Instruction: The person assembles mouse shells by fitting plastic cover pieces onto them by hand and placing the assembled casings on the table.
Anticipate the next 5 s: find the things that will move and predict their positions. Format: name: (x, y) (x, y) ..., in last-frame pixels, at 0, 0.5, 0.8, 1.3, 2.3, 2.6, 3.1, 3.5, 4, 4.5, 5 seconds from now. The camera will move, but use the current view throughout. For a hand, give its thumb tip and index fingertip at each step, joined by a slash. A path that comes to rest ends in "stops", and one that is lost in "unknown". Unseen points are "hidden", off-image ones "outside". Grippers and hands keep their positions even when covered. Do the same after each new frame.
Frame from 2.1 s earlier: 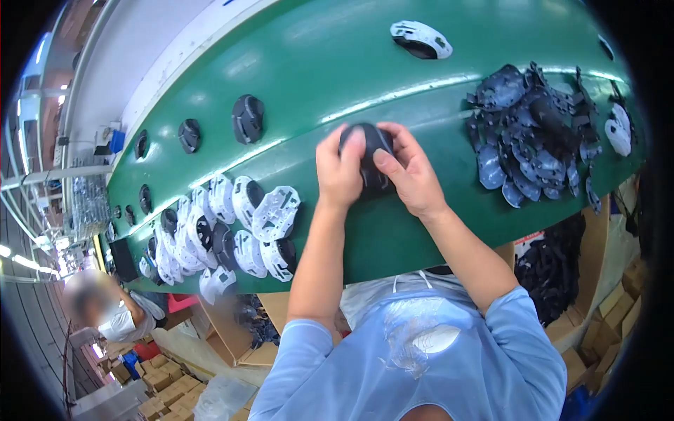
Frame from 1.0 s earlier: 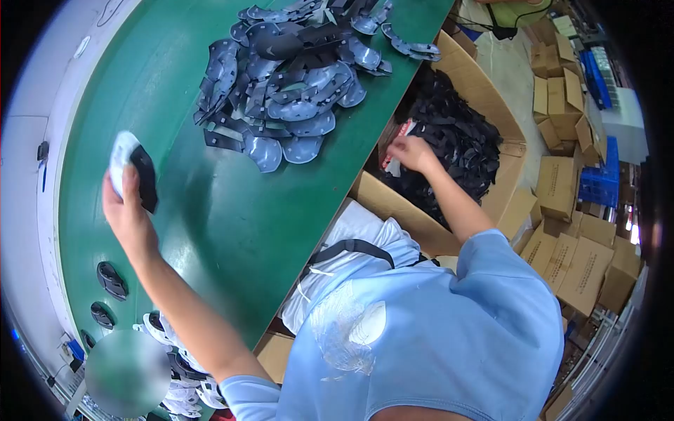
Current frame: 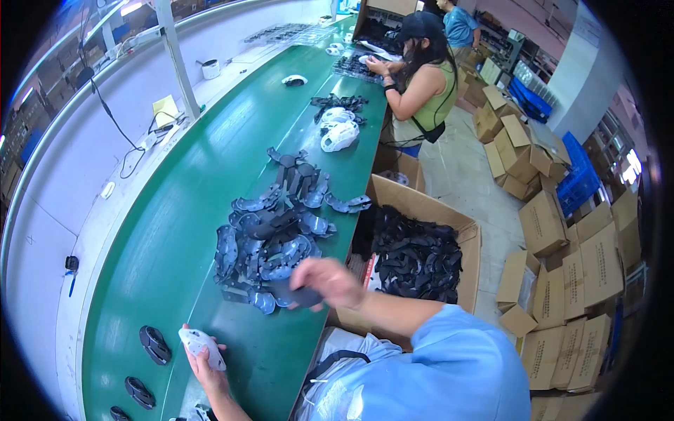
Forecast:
white mouse shell: (202, 348) (191, 366) (193, 368) (189, 369) (207, 359) (196, 359) (188, 356) (190, 357) (190, 349) (188, 371) (184, 370)
black side cover piece: (299, 295) (199, 346) (196, 353) (195, 356) (204, 343) (201, 344) (187, 342) (191, 344) (196, 347) (180, 369) (192, 376)
black top cover piece: hidden hidden hidden hidden hidden hidden hidden hidden (214, 354) (173, 354) (185, 355)
left hand: (204, 346)/(187, 326) (175, 372)/(180, 351) (184, 369)/(183, 351) (187, 370)/(179, 361) (190, 351)/(194, 343) (177, 359)/(180, 348) (179, 356)/(179, 352) (190, 345)/(177, 343) (208, 350)/(179, 334) (181, 379)/(179, 354) (198, 379)/(171, 351)
right hand: (320, 287)/(294, 283) (205, 348)/(198, 341) (196, 356)/(184, 342) (203, 358)/(189, 347) (205, 346)/(201, 341) (201, 347)/(202, 342) (201, 342)/(189, 332) (274, 305)/(262, 299) (219, 352)/(216, 348) (175, 362)/(166, 347) (193, 367)/(181, 348)

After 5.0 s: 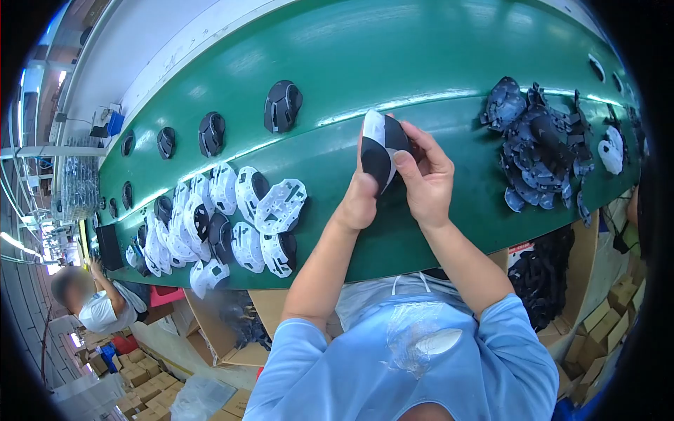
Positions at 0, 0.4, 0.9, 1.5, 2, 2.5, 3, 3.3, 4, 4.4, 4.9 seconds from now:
white mouse shell: (379, 151) (369, 161) (366, 157) (360, 164) (348, 165) (358, 163) (373, 173) (382, 166) (343, 80) stops
white mouse shell: (280, 205) (280, 205) (280, 205) (280, 205) (280, 205) (280, 205) (280, 205) (280, 205) (286, 201) (345, 183) (407, 147)
black side cover piece: (373, 163) (373, 183) hidden hidden hidden hidden hidden hidden hidden hidden hidden
black top cover piece: (397, 137) (404, 133) (355, 157) (362, 165) (407, 164) (373, 168) (465, 171) (445, 153) (470, 79) hidden hidden
left hand: (387, 176)/(372, 115) (354, 162)/(365, 116) (345, 173)/(355, 120) (314, 146)/(355, 121) (314, 150)/(351, 125) (316, 152)/(351, 129) (382, 173)/(389, 160) (387, 152)/(390, 155) (302, 223)/(297, 201) (355, 181)/(337, 187) (420, 168)/(404, 139)
right hand: (391, 158)/(400, 126) (397, 156)/(407, 126) (373, 179)/(374, 145) (381, 183)/(383, 176) (372, 202)/(384, 165) (370, 202)/(366, 178) (404, 185)/(403, 162) (404, 171)/(403, 146) (523, 238)/(521, 235) (521, 264)/(521, 268) (499, 277)/(506, 273)

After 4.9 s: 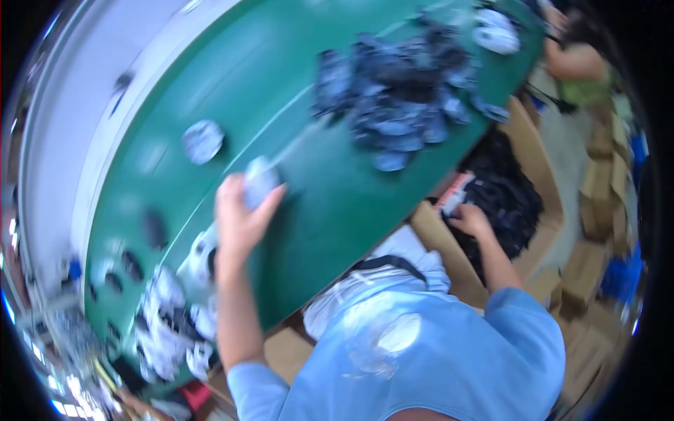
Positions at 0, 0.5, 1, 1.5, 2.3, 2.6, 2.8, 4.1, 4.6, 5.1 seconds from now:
white mouse shell: (260, 182) (263, 202) (244, 219) (247, 220) (265, 209) (268, 214) (251, 217) (261, 219) (273, 212) (256, 216)
black side cover piece: hidden (398, 175) (251, 222) (251, 216) (264, 195) (259, 199) (244, 198) hidden hidden hidden
black top cover piece: hidden hidden hidden hidden hidden hidden hidden (311, 150) (240, 204) (232, 224)
left hand: (276, 194)/(252, 179) (238, 206)/(253, 177) (209, 242)/(222, 206) (224, 227)/(220, 212) (227, 209)/(239, 194) (231, 206)/(241, 196) (212, 216)/(226, 201) (267, 228)/(225, 193) (250, 225)/(246, 187) (226, 247)/(217, 194)
right hand: (452, 222)/(458, 213) (419, 187)/(404, 171) (262, 222)/(260, 216) (256, 225)/(246, 210) (261, 200)/(261, 191) (259, 207)/(257, 197) (260, 206)/(258, 197) (329, 167)/(316, 131) (255, 211)/(247, 184) (256, 238)/(235, 217)

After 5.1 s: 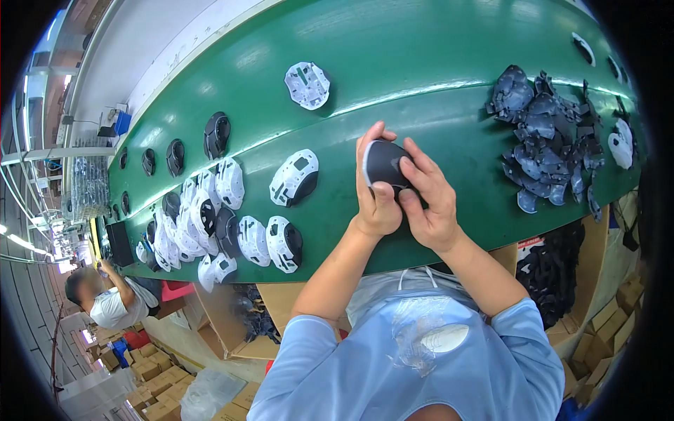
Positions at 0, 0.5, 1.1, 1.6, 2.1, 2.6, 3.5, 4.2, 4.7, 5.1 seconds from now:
white mouse shell: (383, 166) (375, 166) (379, 162) (394, 163) (393, 127) (333, 69) stops
white mouse shell: (294, 177) (294, 177) (294, 177) (294, 177) (294, 177) (293, 181) (405, 163) (387, 167) (394, 176) (401, 197)
black top cover piece: (388, 164) (378, 165) (383, 166) (401, 165) (407, 125) hidden hidden hidden hidden hidden
black side cover piece: hidden hidden hidden hidden hidden hidden hidden hidden (572, 238) (423, 183)
left hand: (380, 186)/(376, 123) (338, 156)/(379, 121) (354, 157)/(383, 126) (397, 172)/(398, 149) (379, 97)/(380, 86) (307, 189)/(284, 160) (411, 180)/(389, 131) (380, 138)/(391, 143) (383, 157)/(379, 146) (387, 189)/(395, 164)
right hand: (400, 192)/(399, 160) (400, 194)/(399, 186) (393, 203)/(401, 170) (403, 188)/(408, 157) (418, 155)/(433, 107) (591, 228)/(590, 222) (507, 241)/(511, 234) (529, 251)/(527, 248) (582, 250)/(585, 245) (447, 189)/(438, 173)

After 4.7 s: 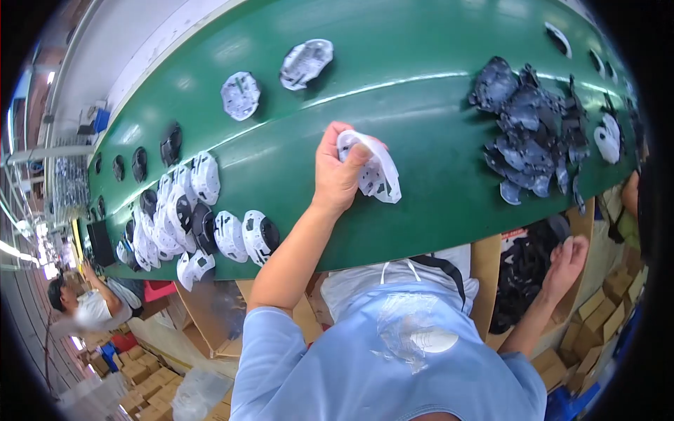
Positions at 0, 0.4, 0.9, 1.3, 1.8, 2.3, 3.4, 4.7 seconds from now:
white mouse shell: (372, 166) (382, 187) (377, 185) (374, 179) (381, 183) (382, 180) (370, 163) (404, 155)
black side cover piece: (558, 229) (402, 172) (397, 168) (397, 181) (403, 176) (393, 166) (383, 146) (384, 169)
left hand: (360, 146)/(357, 136) (364, 178)/(372, 153) (378, 197)/(368, 163) (382, 192)/(368, 159) (384, 188)/(371, 160) (381, 169)/(370, 154) (349, 143)/(356, 132) (399, 166)/(388, 102)
right hand: (568, 242)/(571, 236) (427, 179)/(418, 162) (414, 178)/(402, 178) (407, 187)/(400, 163) (400, 188)/(397, 161) (404, 184)/(399, 154) (388, 160)/(397, 159) (479, 136)/(457, 124)

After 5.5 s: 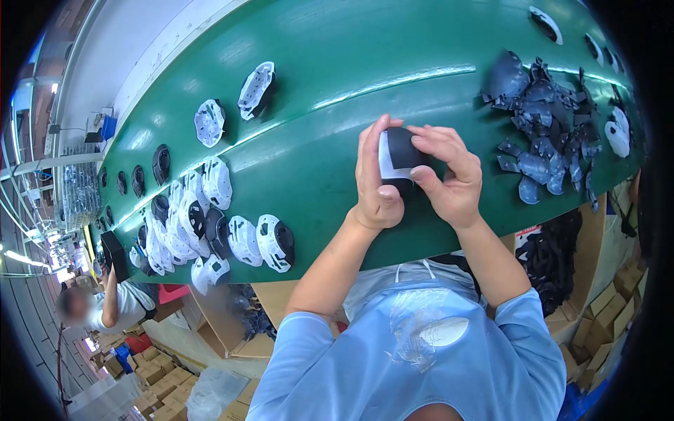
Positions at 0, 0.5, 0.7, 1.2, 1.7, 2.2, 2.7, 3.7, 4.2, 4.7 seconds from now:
white mouse shell: (395, 160) (373, 151) (376, 155) (372, 160) (390, 163) (388, 30) (376, 44) stops
white mouse shell: (275, 243) (275, 243) (275, 243) (275, 243) (275, 243) (275, 243) (349, 203) (420, 154) (417, 151) (408, 193)
black top cover piece: (406, 148) (376, 149) (381, 156) (385, 161) (399, 162) (383, 32) hidden hidden hidden hidden
black side cover piece: hidden hidden hidden hidden hidden hidden hidden hidden (567, 231) (412, 146)
left hand: (384, 195)/(376, 112) (361, 144)/(380, 108) (348, 139)/(378, 107) (351, 149)/(378, 115) (399, 165)/(388, 168) (284, 240)/(254, 230) (349, 221)/(330, 182) (396, 165)/(413, 108) (413, 170)/(401, 114) (401, 191)/(388, 137)
right hand: (408, 172)/(414, 140) (401, 190)/(403, 144) (405, 176)/(410, 148) (392, 201)/(408, 151) (404, 181)/(405, 146) (398, 29)/(415, 20) (498, 177)/(490, 160) (500, 259)/(504, 249) (565, 240)/(570, 224) (435, 143)/(422, 122)

